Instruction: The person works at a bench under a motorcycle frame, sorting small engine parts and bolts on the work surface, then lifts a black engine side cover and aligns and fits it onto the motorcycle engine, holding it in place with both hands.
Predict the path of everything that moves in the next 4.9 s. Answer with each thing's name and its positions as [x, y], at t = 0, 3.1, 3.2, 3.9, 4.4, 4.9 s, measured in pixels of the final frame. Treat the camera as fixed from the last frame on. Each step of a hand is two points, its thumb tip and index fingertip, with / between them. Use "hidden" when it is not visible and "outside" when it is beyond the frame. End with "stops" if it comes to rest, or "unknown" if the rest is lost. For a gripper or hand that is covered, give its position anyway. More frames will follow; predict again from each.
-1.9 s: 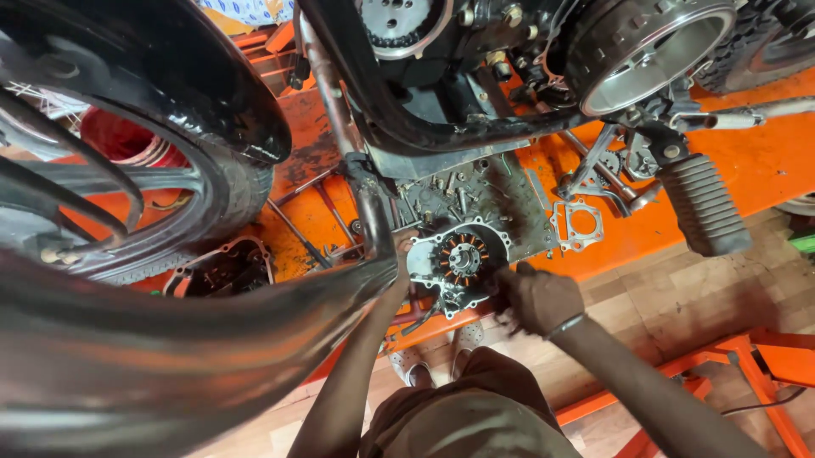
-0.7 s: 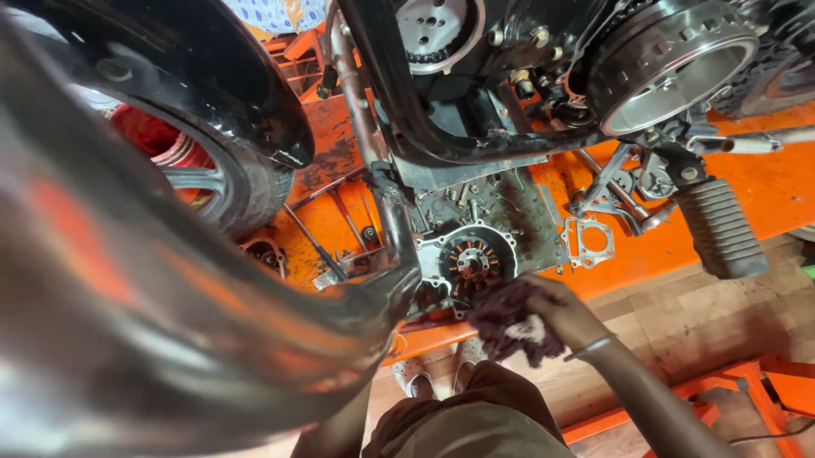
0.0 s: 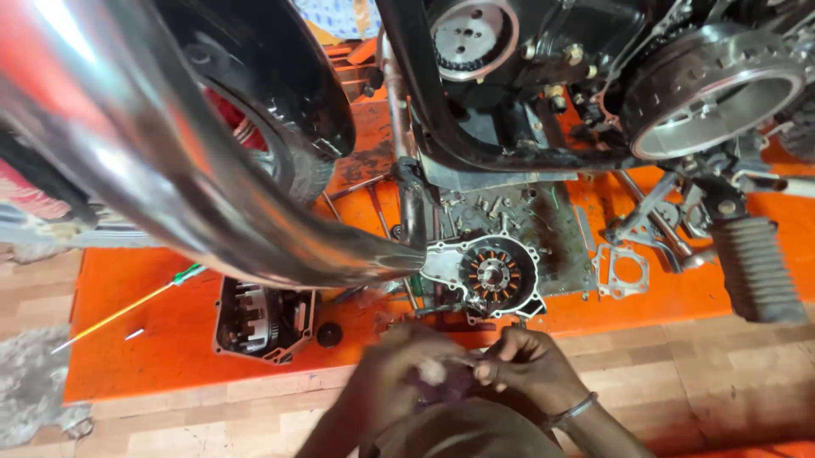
black engine side cover: [486, 276] [626, 293] [652, 287] [759, 246] [713, 163] [688, 124]
dark purple rag: [442, 379] [631, 381] [631, 381] hidden hidden hidden
round black inspection plug: hidden [572, 299] [584, 291] [631, 265] [619, 183] [602, 144]
left hand: [414, 379]/[442, 344] outside outside outside outside outside
right hand: [487, 368]/[503, 366] [718, 371]/[782, 326] [728, 388]/outside outside [695, 191]/outside [675, 150]/outside

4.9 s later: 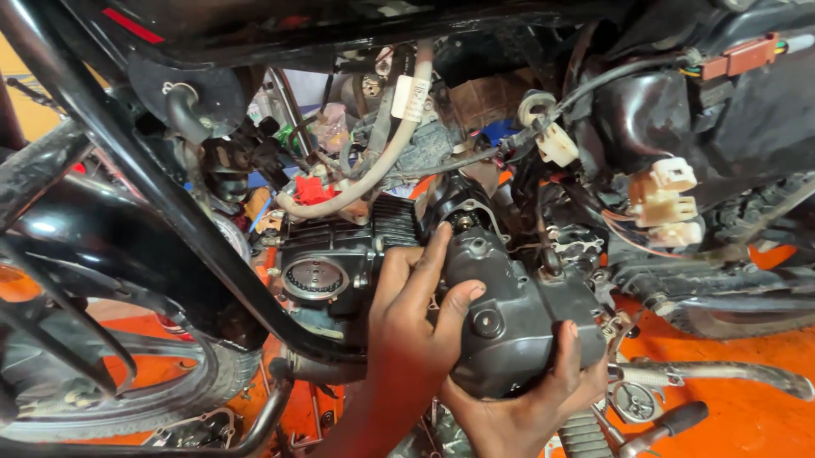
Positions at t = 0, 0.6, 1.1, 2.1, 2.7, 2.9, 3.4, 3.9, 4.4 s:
black engine side cover: [516, 316] [498, 289] [497, 284] [498, 287] [499, 287] [498, 288] [499, 307] [475, 293] [475, 293]
round black inspection plug: [486, 323] [475, 300] [477, 288] [473, 288] [472, 299] [470, 300] [483, 310] [487, 280] [487, 280]
left hand: [476, 288]/[443, 226] [462, 263]/[433, 213] [466, 262]/[440, 206] [464, 267]/[445, 210] [460, 285]/[440, 213] [456, 285]/[437, 217] [450, 311]/[429, 242] outside outside
right hand: [438, 360]/[571, 333] [430, 333]/[545, 298] [432, 331]/[548, 298] [439, 334]/[550, 298] [518, 326]/[585, 315] [535, 335]/[587, 318] [510, 405]/[533, 385] outside [335, 435]/[341, 420]

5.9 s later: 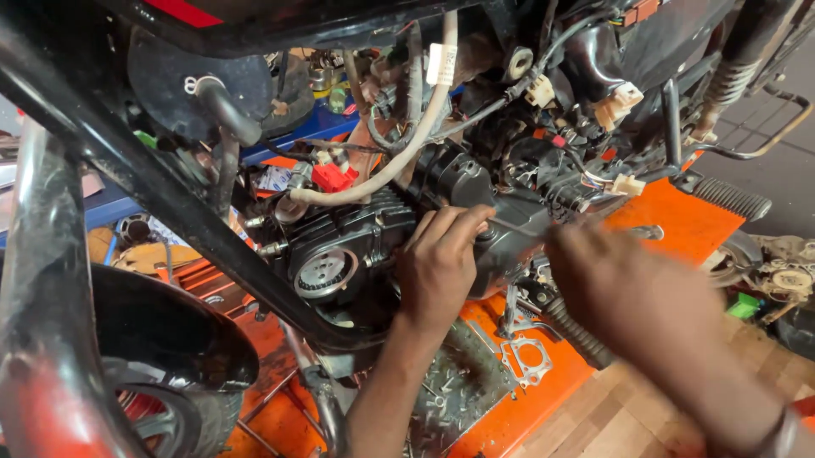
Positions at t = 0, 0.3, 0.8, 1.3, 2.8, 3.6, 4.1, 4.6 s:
steel Allen key: [516, 228] [531, 231] [540, 189] [572, 175] [474, 129] [465, 134] [585, 237] [509, 350]
left hand: [469, 226]/[487, 208] [493, 221]/[488, 203] [496, 210]/[483, 208] [493, 228]/[472, 204] [500, 206]/[485, 205] [498, 208]/[475, 207] [507, 229]/[481, 228] [497, 220]/[507, 199]
right hand: [551, 264]/[574, 242] [571, 195]/[577, 194] [610, 146]/[607, 153] [558, 193]/[543, 179] [484, 173]/[479, 159] [490, 162]/[465, 149] [593, 272]/[570, 274] [515, 357]/[509, 349]

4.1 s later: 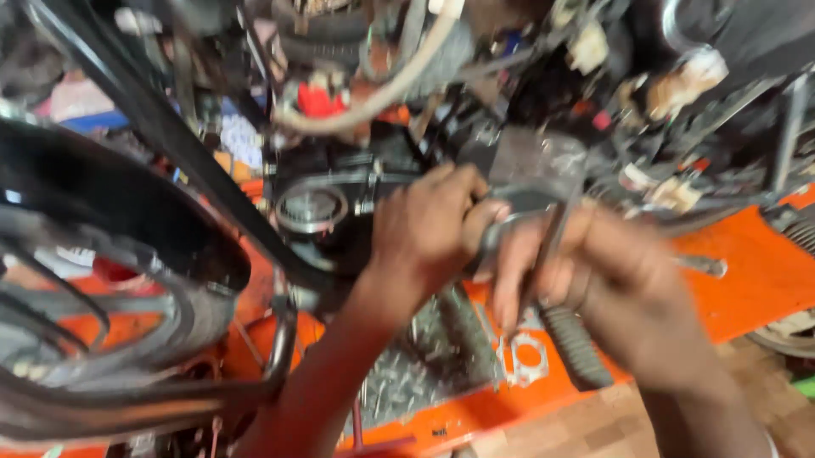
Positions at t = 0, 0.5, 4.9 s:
steel Allen key: [555, 232] [507, 344] [483, 331]
left hand: [503, 206]/[478, 198] [497, 192]/[516, 173] [389, 390]/[372, 372]
right hand: [546, 276]/[520, 269] [505, 353]/[503, 344] unknown

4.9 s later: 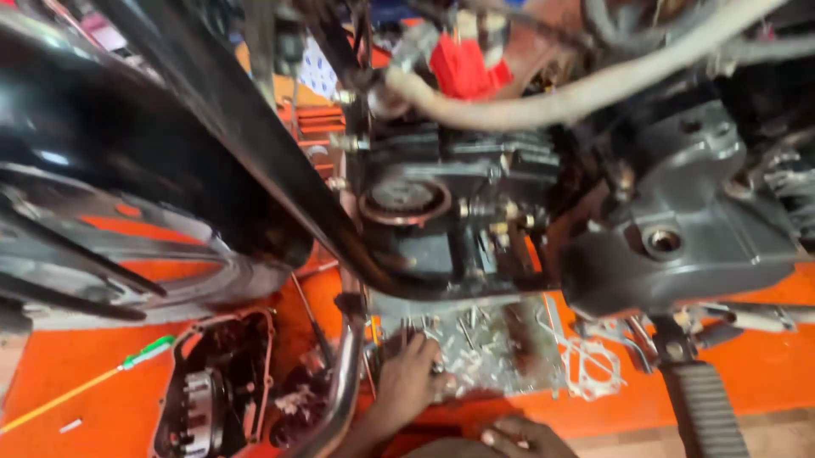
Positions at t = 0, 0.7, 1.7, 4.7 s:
black engine side cover: [675, 229] [675, 229] [675, 229] [683, 246]
dark purple rag: [303, 401] hidden [372, 434] hidden
left hand: [453, 379]/[436, 356] [356, 389]/[354, 380] [363, 404]/[383, 410] unknown

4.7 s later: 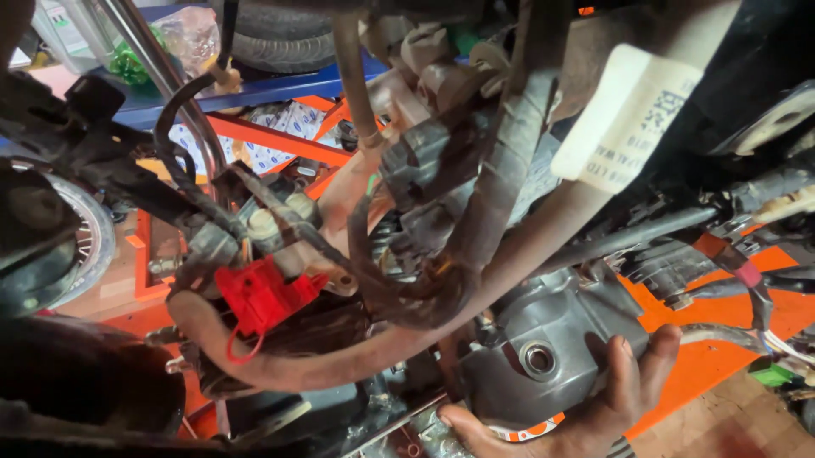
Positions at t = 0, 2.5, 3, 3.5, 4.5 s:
black engine side cover: [550, 343] [543, 328] [544, 326] [550, 337] [561, 342]
right hand: [444, 397]/[627, 350] [449, 403]/[630, 385] [452, 399]/[636, 393] [460, 404]/[643, 405] [500, 412]/[669, 414]

